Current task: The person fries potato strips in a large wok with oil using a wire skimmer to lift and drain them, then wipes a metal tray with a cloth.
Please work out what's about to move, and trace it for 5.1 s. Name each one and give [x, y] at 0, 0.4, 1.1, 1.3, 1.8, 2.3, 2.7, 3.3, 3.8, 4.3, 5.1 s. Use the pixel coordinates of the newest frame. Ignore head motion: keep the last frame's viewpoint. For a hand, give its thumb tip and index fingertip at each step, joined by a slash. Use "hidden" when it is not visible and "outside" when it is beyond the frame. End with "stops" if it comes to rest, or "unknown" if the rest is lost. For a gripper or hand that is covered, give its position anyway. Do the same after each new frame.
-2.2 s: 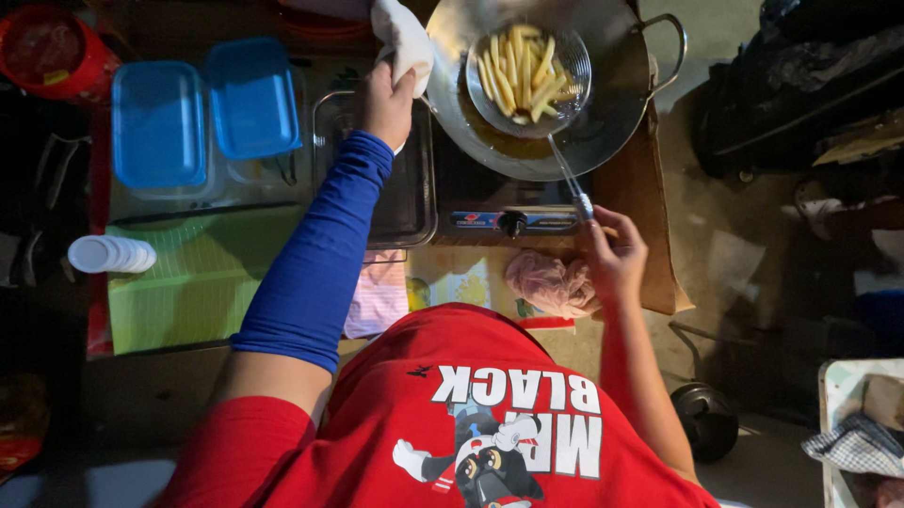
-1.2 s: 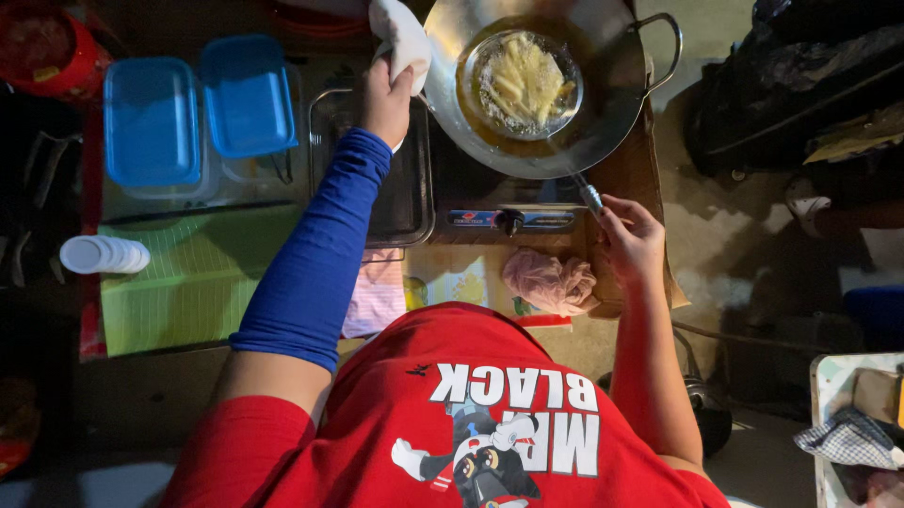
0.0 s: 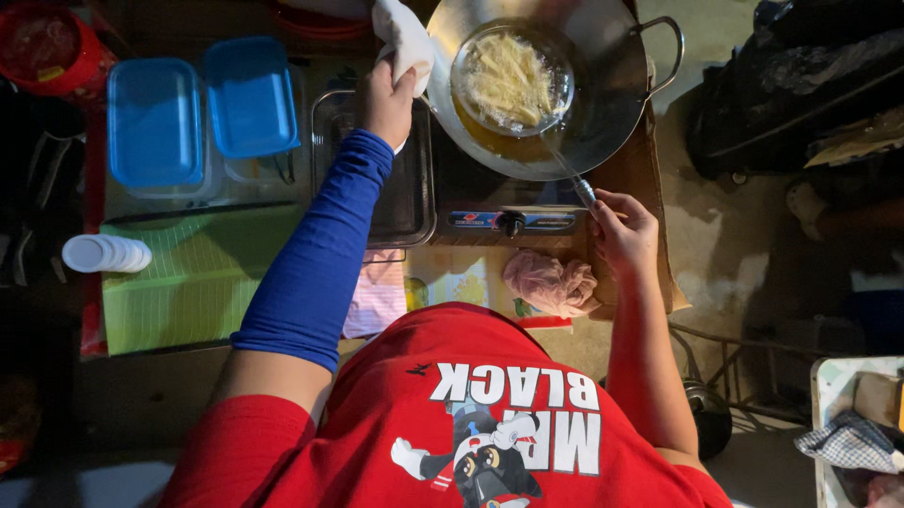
wire skimmer: [513, 79] [514, 79] [530, 61] [530, 61] [526, 73] [525, 86] [528, 84] [522, 83] [500, 86] [509, 78] [529, 56]
batch of potato strips: [508, 79] [513, 76] [524, 56] [524, 54] [521, 66] [515, 80] [514, 84] [510, 83] [504, 81] [504, 78] [523, 51]
right hand: [598, 203]/[596, 195] [594, 208]/[592, 198] [584, 216]/[587, 202] [582, 217]/[586, 203] [586, 214]/[589, 200] [607, 210]/[606, 199] [606, 207]/[604, 198] [606, 205]/[603, 196] [600, 204]/[597, 196] [586, 207]/[584, 198] [577, 215]/[581, 201]

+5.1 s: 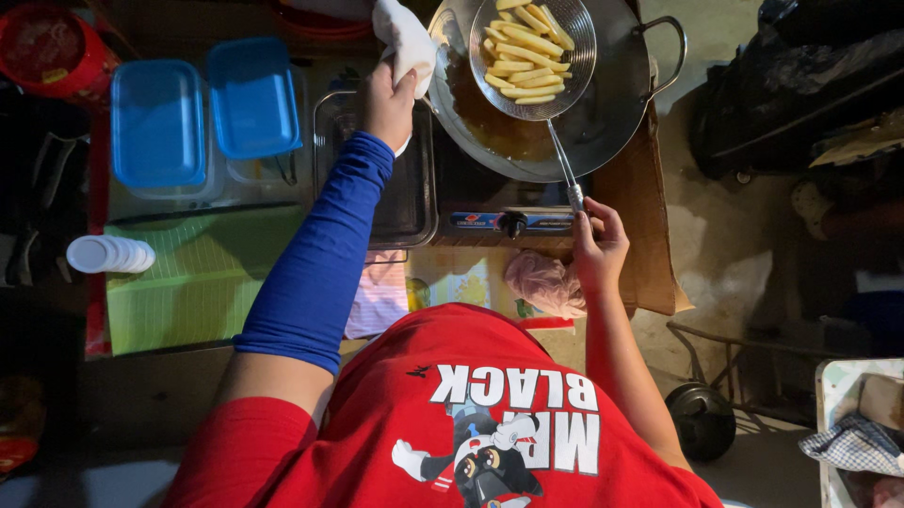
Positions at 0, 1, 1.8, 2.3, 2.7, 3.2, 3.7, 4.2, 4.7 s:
wire skimmer: [533, 56] [519, 92] [524, 77] [533, 79] [532, 87] [528, 90] [522, 93] [517, 83] [515, 91]
white cloth: [407, 42] [407, 44] [405, 42] [408, 44] [406, 43] [409, 41] [408, 41] [407, 42] [389, 59]
batch of potato strips: [527, 51] [513, 86] [519, 79] [525, 85] [513, 89] [508, 87] [505, 89] [515, 82] [506, 90]
right hand: [580, 216]/[585, 201] [612, 211]/[610, 202] [607, 199]/[606, 192] [614, 198]/[614, 191] [626, 201]/[625, 193] [627, 203]/[625, 194] [626, 204]/[623, 195] [596, 212]/[594, 204] [562, 229]/[571, 209]

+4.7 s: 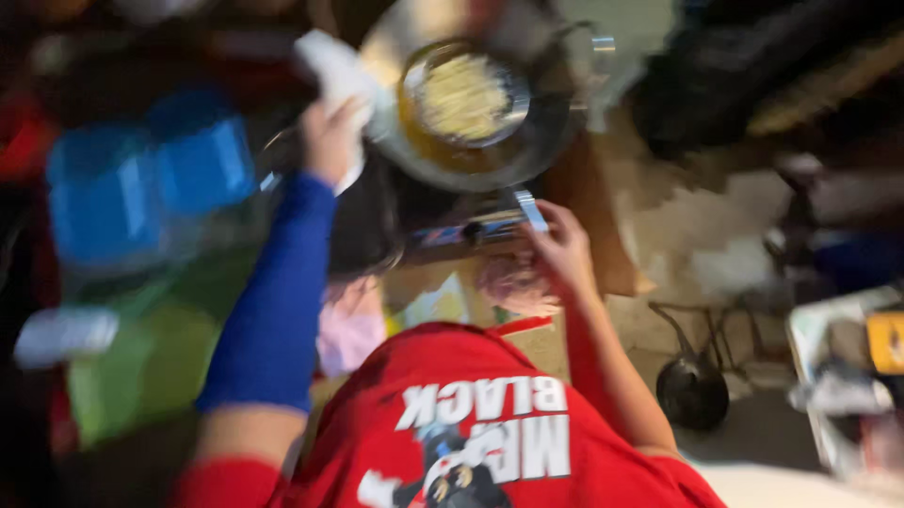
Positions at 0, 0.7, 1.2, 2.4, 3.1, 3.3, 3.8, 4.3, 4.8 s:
wire skimmer: [470, 97] [475, 82] [475, 82] [475, 82] [475, 82] [475, 82] [475, 82] [477, 80] [488, 65]
white cloth: [339, 82] [338, 110] [567, 245] [561, 254] [533, 253] [496, 275] [447, 303] [442, 283] [442, 283]
batch of potato strips: [462, 97] [473, 82] [473, 82] [473, 82] [473, 82] [473, 82] [473, 82] [476, 80] [485, 66]
left hand: [361, 98]/[364, 95] [336, 113]/[338, 109] [522, 294]/[540, 274] [499, 289]/[513, 246] [497, 288]/[515, 278] [479, 305]/[492, 283] [433, 280]/[424, 256] [409, 271]/[405, 257] [395, 264]/[390, 251]
right hand: [530, 226]/[537, 205] [601, 224]/[593, 216] [496, 275]/[493, 276] [500, 309]/[516, 252] [503, 303]/[490, 293] [511, 283]/[496, 285] [575, 230]/[578, 219] [533, 199]/[540, 194] [532, 211]/[532, 206]

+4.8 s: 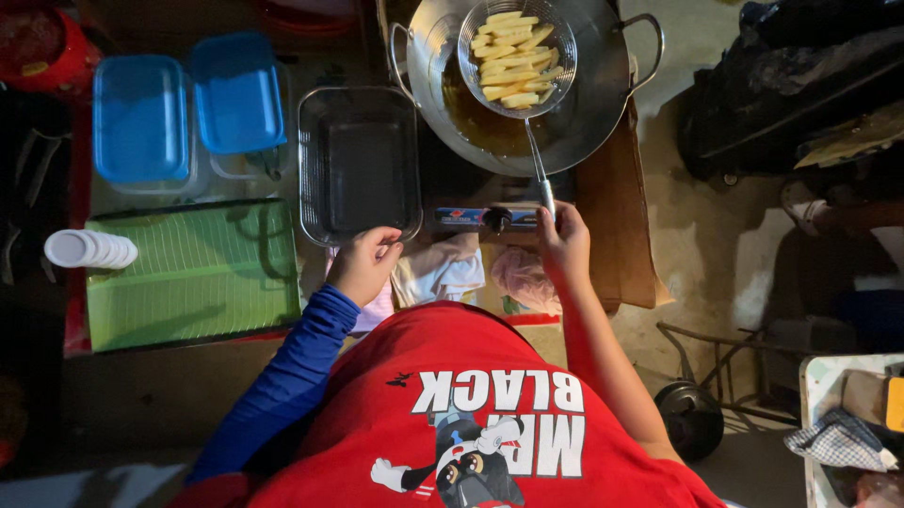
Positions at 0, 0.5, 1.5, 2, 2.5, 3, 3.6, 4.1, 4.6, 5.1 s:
wire skimmer: [517, 58] [530, 53] [516, 90] [512, 87] [515, 70] stops
batch of potato strips: [514, 59] [526, 51] [505, 89] [504, 87] [513, 68] stops
right hand: [542, 211]/[544, 206] [543, 214]/[544, 208] [587, 214]/[590, 199] [582, 215]/[584, 200] [563, 223]/[569, 203] stops

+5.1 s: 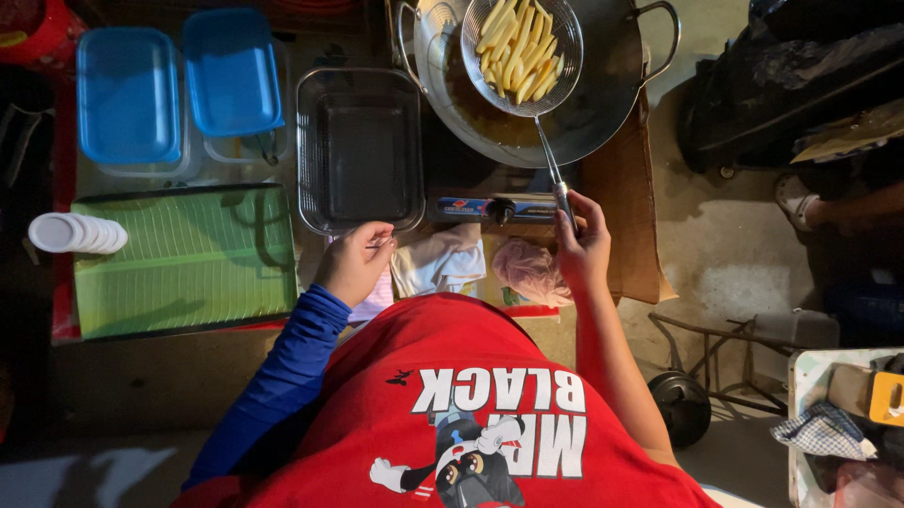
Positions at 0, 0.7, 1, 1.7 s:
batch of potato strips: [520, 48] [516, 69] stops
right hand: [559, 214]/[568, 194] [557, 206]/[582, 177] stops

